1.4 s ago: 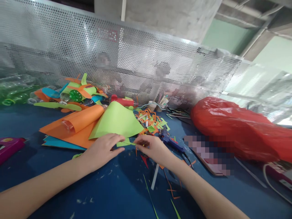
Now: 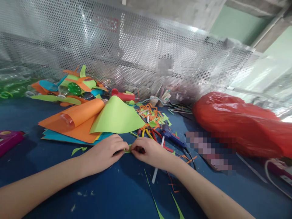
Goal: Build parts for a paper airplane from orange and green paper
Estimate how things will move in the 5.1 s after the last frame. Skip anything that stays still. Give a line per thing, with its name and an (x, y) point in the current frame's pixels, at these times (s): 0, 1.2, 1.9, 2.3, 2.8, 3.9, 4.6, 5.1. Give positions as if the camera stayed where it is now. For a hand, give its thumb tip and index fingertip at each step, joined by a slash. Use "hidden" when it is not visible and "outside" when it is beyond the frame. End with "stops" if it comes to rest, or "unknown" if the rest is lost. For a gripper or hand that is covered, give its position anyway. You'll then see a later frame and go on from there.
left hand: (124, 150)/(127, 154) (125, 152)/(125, 156) (126, 153)/(124, 157) (125, 150)/(124, 155) (123, 149)/(121, 152) (126, 151)/(128, 155) stops

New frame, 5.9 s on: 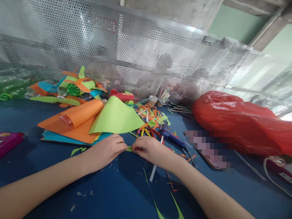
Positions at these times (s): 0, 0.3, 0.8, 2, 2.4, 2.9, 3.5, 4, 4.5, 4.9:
small green paper strip, rolled up: (129, 148) (129, 149) (129, 149) (128, 148) (129, 148) (128, 147) (131, 143) (131, 144) (128, 137) (127, 139)
left hand: (124, 149)/(128, 151) (125, 149)/(126, 153) (125, 149)/(126, 152) (125, 148)/(126, 152) (125, 148)/(128, 149) (125, 148)/(126, 149) (123, 145)/(130, 143) (122, 152)/(131, 149) (128, 138)/(127, 141) (128, 136)/(128, 141)
right hand: (135, 151)/(133, 154) (135, 150)/(133, 151) (135, 150)/(134, 152) (135, 148)/(133, 150) (134, 149)/(132, 151) (135, 148)/(132, 149) (133, 138)/(131, 146) (131, 147)/(131, 152) (129, 142)/(130, 145) (127, 146)/(127, 152)

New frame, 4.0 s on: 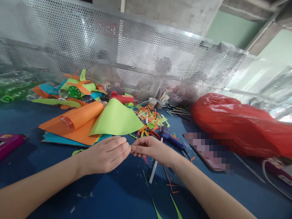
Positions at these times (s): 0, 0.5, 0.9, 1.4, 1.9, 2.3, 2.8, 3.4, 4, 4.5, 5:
small green paper strip, rolled up: (131, 146) (128, 139) (127, 140) (127, 140) (126, 142) (126, 142) (124, 142) (123, 139) stops
blue hot glue gun: (168, 136) (168, 136) (168, 136) (168, 136) (168, 136) (167, 137) (169, 121) (170, 117) (151, 133) (150, 135) (150, 136)
left hand: (122, 153)/(131, 150) (128, 139)/(127, 142) (128, 137)/(128, 143) (129, 140)/(129, 145) (128, 138)/(128, 139) (128, 139)/(127, 140) (128, 139)/(127, 140) (125, 135)/(126, 136) (126, 136)/(122, 134) stops
right hand: (130, 149)/(131, 153) (129, 144)/(130, 147) (127, 147)/(127, 153) (126, 149)/(126, 154) (157, 131)/(153, 130) (173, 144)/(170, 137) (166, 126)/(169, 123) (160, 119)/(159, 126) (140, 140)/(142, 144) (141, 141)/(137, 140) (140, 141)/(137, 141)

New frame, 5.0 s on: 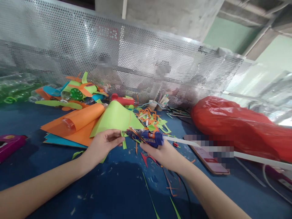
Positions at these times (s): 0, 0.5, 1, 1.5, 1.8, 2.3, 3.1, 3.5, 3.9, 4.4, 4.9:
small green paper strip, rolled up: (124, 140) (122, 136) (124, 138) (121, 135) (120, 133) (118, 131) (121, 135) (118, 131) (120, 134) (122, 137) (127, 143)
blue hot glue gun: (150, 138) (150, 139) (150, 139) (149, 140) (148, 142) (147, 143) (148, 142) (147, 143) (160, 133) (163, 138) (168, 140)
right hand: (140, 144)/(137, 143) (140, 144)/(139, 146) (141, 144)/(138, 145) (140, 145)/(137, 147) (140, 146)/(138, 151) (139, 149)/(137, 151) (139, 147)/(138, 150) (141, 149)/(137, 150) (157, 136)/(161, 134) (165, 142)/(166, 137) (125, 156)/(128, 149)

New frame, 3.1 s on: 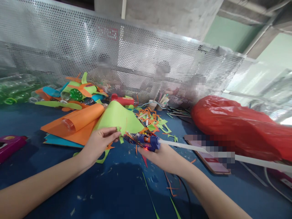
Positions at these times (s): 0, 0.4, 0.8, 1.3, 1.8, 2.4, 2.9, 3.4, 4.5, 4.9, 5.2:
small green paper strip, rolled up: (120, 135) (117, 131) (120, 134) (122, 137) (127, 143) (126, 142) (126, 142) (129, 145) (130, 141) (129, 140) (128, 142)
blue hot glue gun: (147, 142) (147, 143) (160, 133) (163, 138) (167, 140) stops
left hand: (122, 133)/(121, 131) (120, 129)/(119, 127) (121, 131)/(120, 131) (123, 134)/(123, 132) (128, 140)/(125, 145) (129, 141)/(128, 139) (128, 141)/(127, 142) (128, 145)/(126, 145) (125, 142)/(124, 145) (123, 141)/(124, 139) (123, 143)/(126, 143)
right hand: (139, 147)/(137, 150) (140, 149)/(137, 150) (157, 136)/(161, 134) (165, 142)/(166, 136) (124, 156)/(128, 149) (128, 152)/(129, 153) (133, 148)/(131, 150) (133, 148)/(132, 146) (136, 143)/(139, 144) (138, 142)/(135, 138) (137, 146)/(129, 142)

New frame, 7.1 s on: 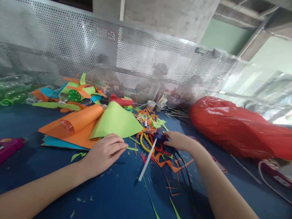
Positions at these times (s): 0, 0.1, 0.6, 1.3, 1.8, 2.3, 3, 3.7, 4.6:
thin green paper tube: (134, 141) (134, 141) (134, 141) (130, 139) (128, 144) (129, 148) (130, 147) (129, 147) (133, 151)
blue hot glue gun: (161, 136) (162, 137) (166, 136) (168, 139) stops
large green paper sheet: (115, 122) (115, 122) (115, 122) (115, 122) (115, 122) (115, 122) (122, 123) (135, 125) (122, 116)
left hand: (125, 147)/(130, 147) (125, 146)/(128, 147) (122, 143)/(124, 145) (124, 148)/(124, 150) (122, 145)/(124, 136) (124, 146)/(126, 146) (110, 132)/(112, 121) (118, 140)/(124, 126) (108, 123)/(109, 117)
right hand: (164, 143)/(163, 139) (167, 143)/(165, 139) (159, 133)/(157, 133) (134, 144)/(135, 145) (131, 150)/(131, 147) (131, 152)/(133, 154) (132, 152)/(134, 154) stops

